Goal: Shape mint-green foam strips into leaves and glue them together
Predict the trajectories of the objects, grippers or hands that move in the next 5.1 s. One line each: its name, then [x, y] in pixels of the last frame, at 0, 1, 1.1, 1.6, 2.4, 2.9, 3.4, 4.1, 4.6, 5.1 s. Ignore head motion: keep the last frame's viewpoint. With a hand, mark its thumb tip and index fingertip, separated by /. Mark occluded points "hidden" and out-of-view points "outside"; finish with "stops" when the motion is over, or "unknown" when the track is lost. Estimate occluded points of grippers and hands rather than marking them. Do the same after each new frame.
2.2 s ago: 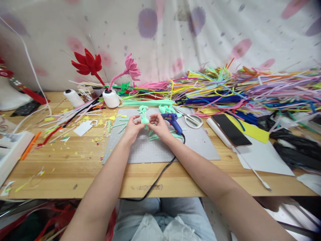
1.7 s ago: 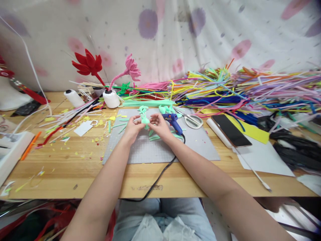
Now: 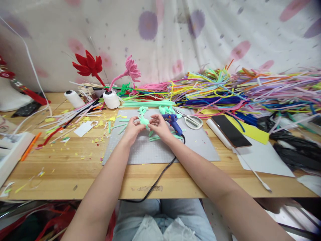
white-handled scissors: [190, 119] [190, 119] [190, 119] [190, 119] [190, 119] [190, 119] [190, 119] [190, 119] [189, 119] [195, 115]
left hand: [147, 125]/[140, 118] [145, 122]/[139, 116] [144, 121]/[139, 117] [144, 121]/[140, 118] [146, 123]/[142, 117] [146, 125]/[143, 117] [140, 119]/[140, 118] [141, 119]/[140, 118] [142, 119]/[140, 118] [136, 117]/[135, 116]
right hand: [148, 125]/[152, 118] [147, 126]/[151, 118] [147, 125]/[151, 119] [148, 124]/[148, 125] [150, 121]/[153, 118] [150, 121]/[153, 118] [150, 120]/[155, 117] [152, 115]/[155, 114] [194, 122]/[194, 119] [194, 120]/[198, 118]

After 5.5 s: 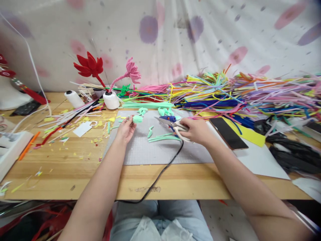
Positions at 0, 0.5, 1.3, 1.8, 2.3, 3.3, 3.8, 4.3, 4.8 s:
mint-green pipe cleaner leaf: [137, 119] [140, 120] [141, 120] [141, 121] stops
white-handled scissors: [173, 127] [163, 130] [163, 130] [163, 129] [164, 130] [165, 129] stops
left hand: [132, 117]/[132, 115] [135, 117]/[136, 115] [136, 118]/[136, 115] [136, 118]/[136, 116] [137, 118]/[138, 116] stops
right hand: [177, 130]/[181, 127] [165, 136]/[170, 131] [166, 134]/[170, 130] [166, 135]/[170, 130] [166, 135]/[171, 131] [168, 134]/[172, 131] stops

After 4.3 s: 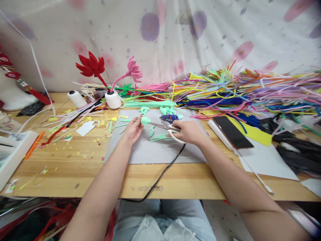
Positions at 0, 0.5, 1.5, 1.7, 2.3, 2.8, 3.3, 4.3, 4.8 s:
white-handled scissors: [168, 129] [168, 128] [192, 119] stops
left hand: [141, 118]/[140, 116] [140, 118]/[140, 116] [143, 120]/[142, 119] [144, 121]/[142, 119] [143, 119]/[141, 118] [142, 119]/[141, 117] [141, 119]/[141, 117] [145, 121]/[143, 116] [148, 123]/[145, 118]
right hand: [170, 133]/[175, 130] [170, 133]/[176, 130] [193, 112]/[192, 108] [167, 116]/[164, 111] [154, 121]/[151, 114] [155, 121]/[151, 114] [156, 120]/[153, 113] [153, 119]/[150, 112] [152, 119]/[150, 112]

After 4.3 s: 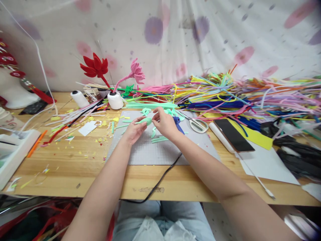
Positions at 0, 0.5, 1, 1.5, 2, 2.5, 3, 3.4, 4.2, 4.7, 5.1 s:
mint-green pipe cleaner leaf: [147, 121] [146, 121] [145, 121] [146, 122] [148, 125] [151, 125] [161, 125] [158, 125] [151, 125] stops
blue hot glue gun: [177, 123] [177, 123] [177, 123] [177, 123] [177, 123] [175, 122] [176, 115] [173, 113] [173, 116] [173, 119] [172, 120]
left hand: [147, 123]/[145, 117] [150, 124]/[147, 119] [148, 122]/[145, 118] [147, 122]/[145, 118] [148, 123]/[147, 120] [151, 126]/[148, 120] [157, 128]/[161, 123] [160, 129]/[157, 117] [152, 124]/[148, 122] stops
right hand: [155, 120]/[153, 113] [154, 120]/[152, 114] [156, 116]/[154, 109] [156, 126]/[156, 122] [172, 136]/[175, 140] [171, 129]/[173, 128] [167, 120]/[168, 120] [161, 119]/[164, 118] [169, 122]/[170, 125] [167, 125]/[172, 127] [167, 126]/[171, 127]

